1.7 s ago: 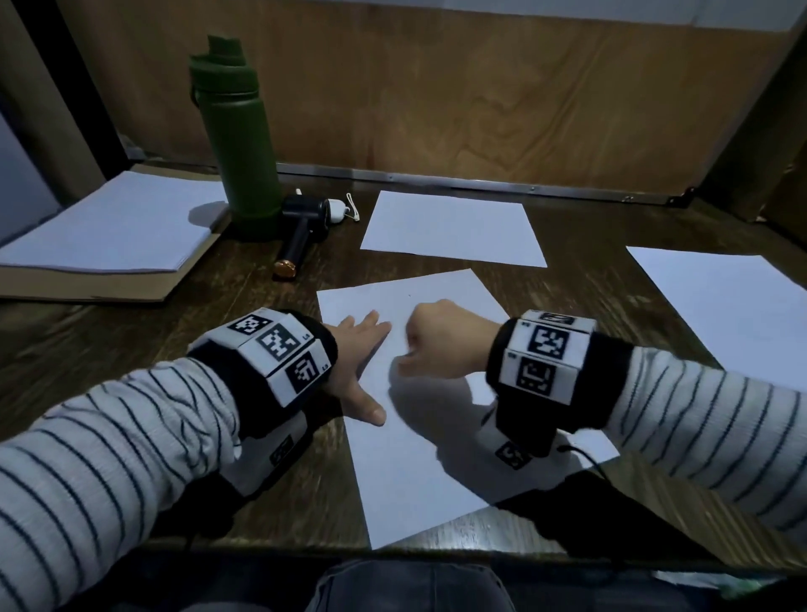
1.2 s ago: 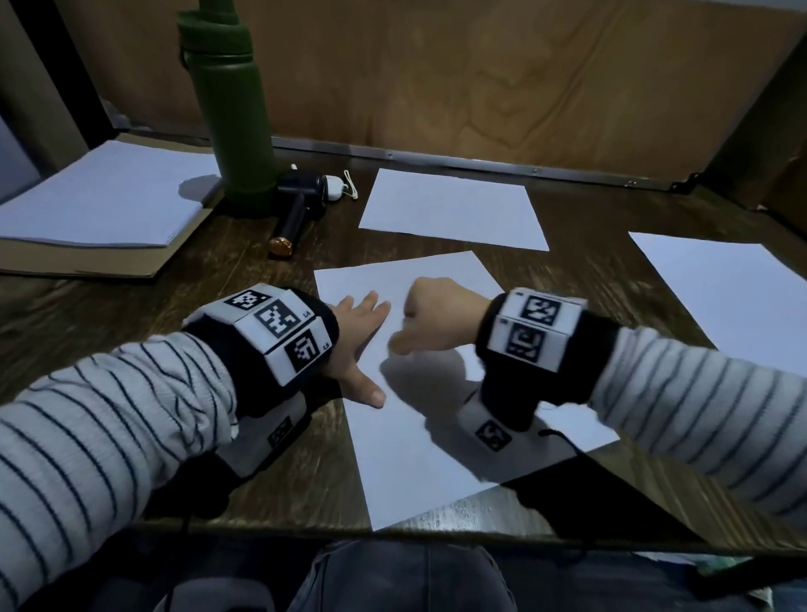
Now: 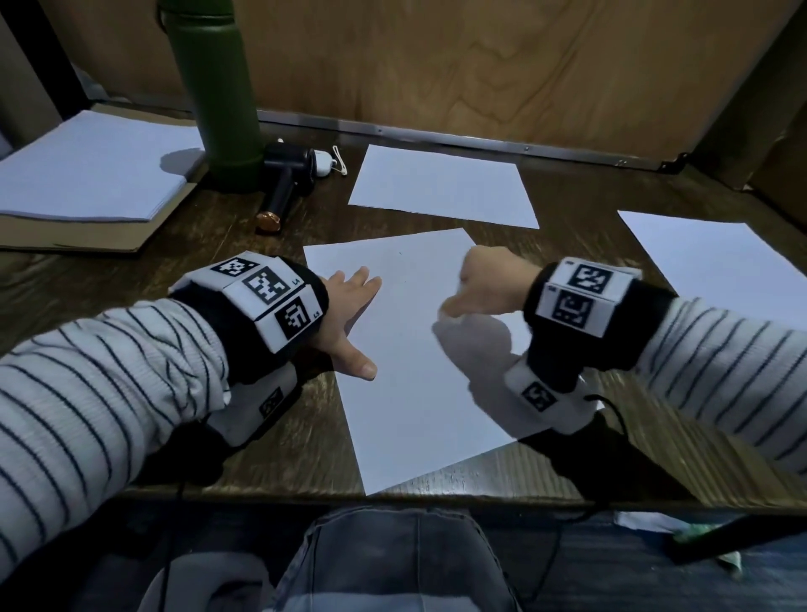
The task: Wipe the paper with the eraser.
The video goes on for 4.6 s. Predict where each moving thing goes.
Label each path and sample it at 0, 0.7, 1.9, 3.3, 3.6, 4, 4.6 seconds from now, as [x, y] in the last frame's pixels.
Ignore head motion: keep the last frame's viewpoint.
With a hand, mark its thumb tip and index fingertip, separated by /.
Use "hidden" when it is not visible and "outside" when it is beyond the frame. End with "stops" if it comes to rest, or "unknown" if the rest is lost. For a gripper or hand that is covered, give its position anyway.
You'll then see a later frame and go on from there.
left hand: [371, 374]/[375, 273] [371, 373]/[377, 274] [373, 376]/[377, 274] [373, 388]/[377, 279] [361, 367]/[376, 278] [357, 364]/[334, 264] [357, 364]/[333, 263]
right hand: [449, 311]/[475, 304] [448, 302]/[477, 296] [486, 306]/[512, 305] [418, 323]/[444, 336] [481, 327]/[505, 338] [358, 281]/[366, 284] [354, 266]/[366, 270]

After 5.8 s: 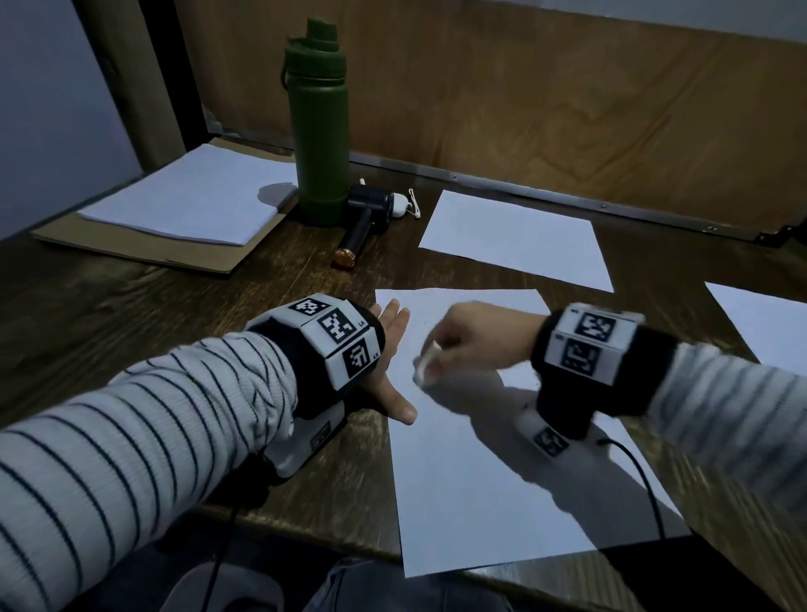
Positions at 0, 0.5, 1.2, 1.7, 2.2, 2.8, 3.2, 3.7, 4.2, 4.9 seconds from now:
small white eraser: [425, 367] [415, 358] [448, 390] [520, 384] [433, 308] [424, 361] [440, 358] [468, 366] [503, 369] [461, 352]
left hand: [408, 417]/[404, 306] [408, 419]/[403, 307] [408, 419]/[405, 307] [404, 403]/[428, 318] [420, 406]/[418, 313] stops
right hand: [415, 369]/[417, 364] [409, 357]/[414, 352] [435, 391]/[448, 398] [520, 389]/[526, 403] [428, 314]/[456, 322] [423, 358]/[461, 356] [435, 361]/[441, 365] [464, 362]/[440, 369] [494, 369]/[474, 372] [462, 350]/[437, 351]

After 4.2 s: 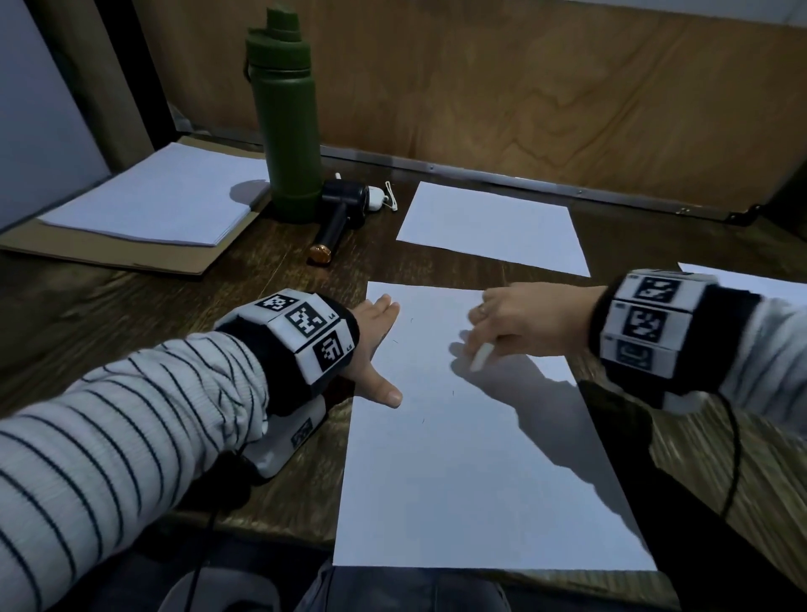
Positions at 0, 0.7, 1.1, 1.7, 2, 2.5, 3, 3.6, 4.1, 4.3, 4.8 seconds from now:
white paper sheet: [473, 408] [473, 408] [473, 408] [473, 408] [473, 408] [473, 408] [473, 408] [474, 422] stops
small white eraser: [480, 357] [439, 343] [472, 360] [416, 348] [424, 371] [413, 342] [480, 335] [498, 315] [495, 319] [488, 326] [439, 323]
left hand: [396, 400]/[395, 299] [396, 401]/[397, 299] [397, 401]/[394, 301] [399, 407]/[403, 308] [400, 409]/[400, 304] [400, 408]/[404, 304] [399, 411]/[402, 304] [452, 362]/[428, 314] [408, 332]/[415, 299] [433, 381]/[425, 306] [422, 405]/[424, 302]
right hand: [471, 357]/[453, 362] [439, 340]/[415, 343] [469, 362]/[446, 367] [414, 348]/[408, 344] [421, 371]/[411, 377] [415, 336]/[423, 338] [474, 342]/[478, 352] [499, 319]/[496, 327] [499, 316]/[508, 330] [490, 325]/[506, 332] [431, 328]/[459, 333]

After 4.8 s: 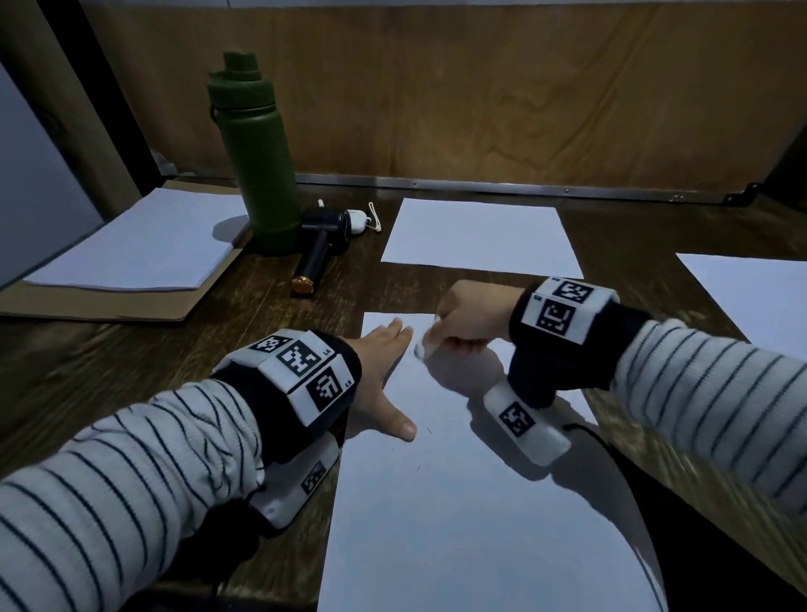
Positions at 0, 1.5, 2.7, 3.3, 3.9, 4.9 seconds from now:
small white eraser: [425, 347] [593, 327] [573, 328] stops
left hand: [415, 436]/[412, 325] [547, 464]/[521, 382] [504, 385]/[463, 321] [550, 455]/[531, 388] [432, 442]/[384, 369] [415, 383]/[365, 342]
right hand: [417, 354]/[446, 356] [598, 322]/[582, 319] [580, 318]/[542, 326] stops

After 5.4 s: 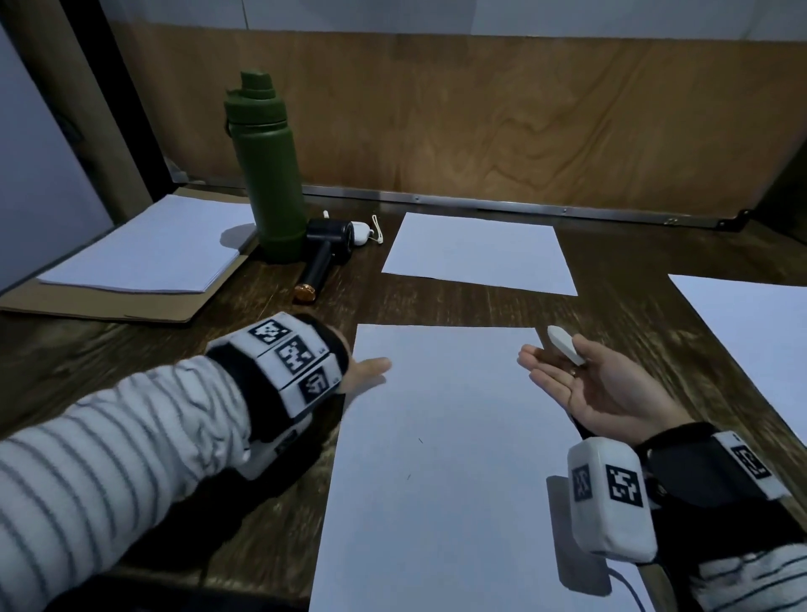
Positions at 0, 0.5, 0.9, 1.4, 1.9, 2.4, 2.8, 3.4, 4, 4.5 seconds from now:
small white eraser: [565, 344] [424, 344] [413, 361] [428, 368] [419, 364] [412, 342] [410, 343] [436, 399] [422, 339] [425, 387]
left hand: [386, 368]/[332, 340] [388, 402]/[388, 327] [387, 421]/[397, 332] [400, 411]/[412, 337] [404, 414]/[409, 329] [402, 422]/[410, 329] [402, 422]/[409, 326] [402, 422]/[405, 325] [399, 422]/[411, 330] [399, 422]/[411, 330]
right hand: [572, 334]/[535, 338] [429, 332]/[429, 348] [395, 366]/[401, 367] [417, 373]/[428, 383] [403, 363]/[408, 366] [402, 337]/[407, 342] [399, 342]/[402, 342] [422, 410]/[425, 414] [408, 343]/[414, 348] [409, 388]/[415, 396]

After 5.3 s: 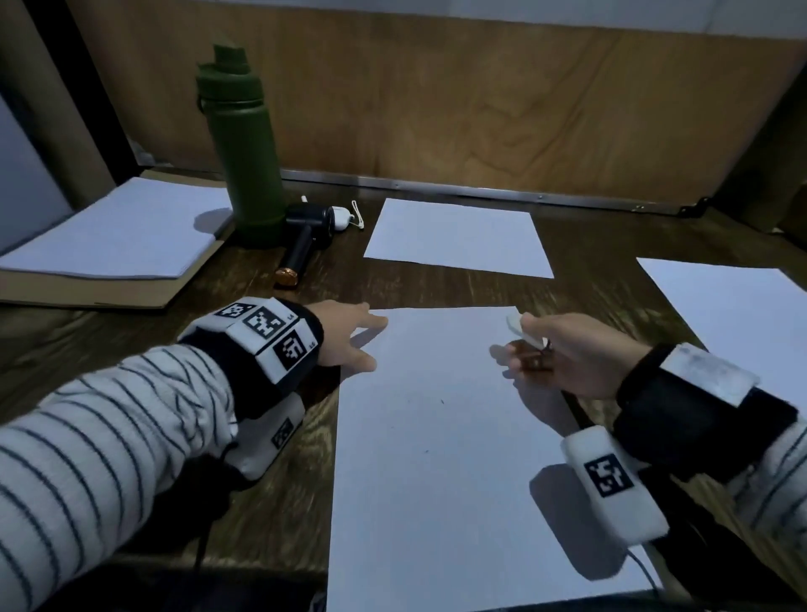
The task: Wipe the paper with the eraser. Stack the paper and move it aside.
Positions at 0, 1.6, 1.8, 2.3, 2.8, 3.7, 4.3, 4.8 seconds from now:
white paper sheet: [460, 435] [446, 419] [419, 403] [337, 291] [323, 192] [350, 258] [344, 235] [157, 159]
small white eraser: [525, 332] [492, 331] [463, 324] [386, 236] [398, 201] [452, 170] [311, 384] [356, 342]
left hand: [379, 361]/[382, 312] [385, 348]/[352, 323] [371, 342]/[315, 281] [282, 230]/[226, 142] [187, 139]/[180, 105] [243, 215]/[267, 208] [240, 204]/[273, 190] [76, 194]/[86, 181]
right hand: [506, 321]/[508, 342] [480, 327]/[499, 337] [460, 325]/[477, 340] [391, 236]/[388, 249] [400, 200]/[397, 203] [452, 164]/[454, 174] [303, 379]/[301, 359] [361, 340]/[352, 341]

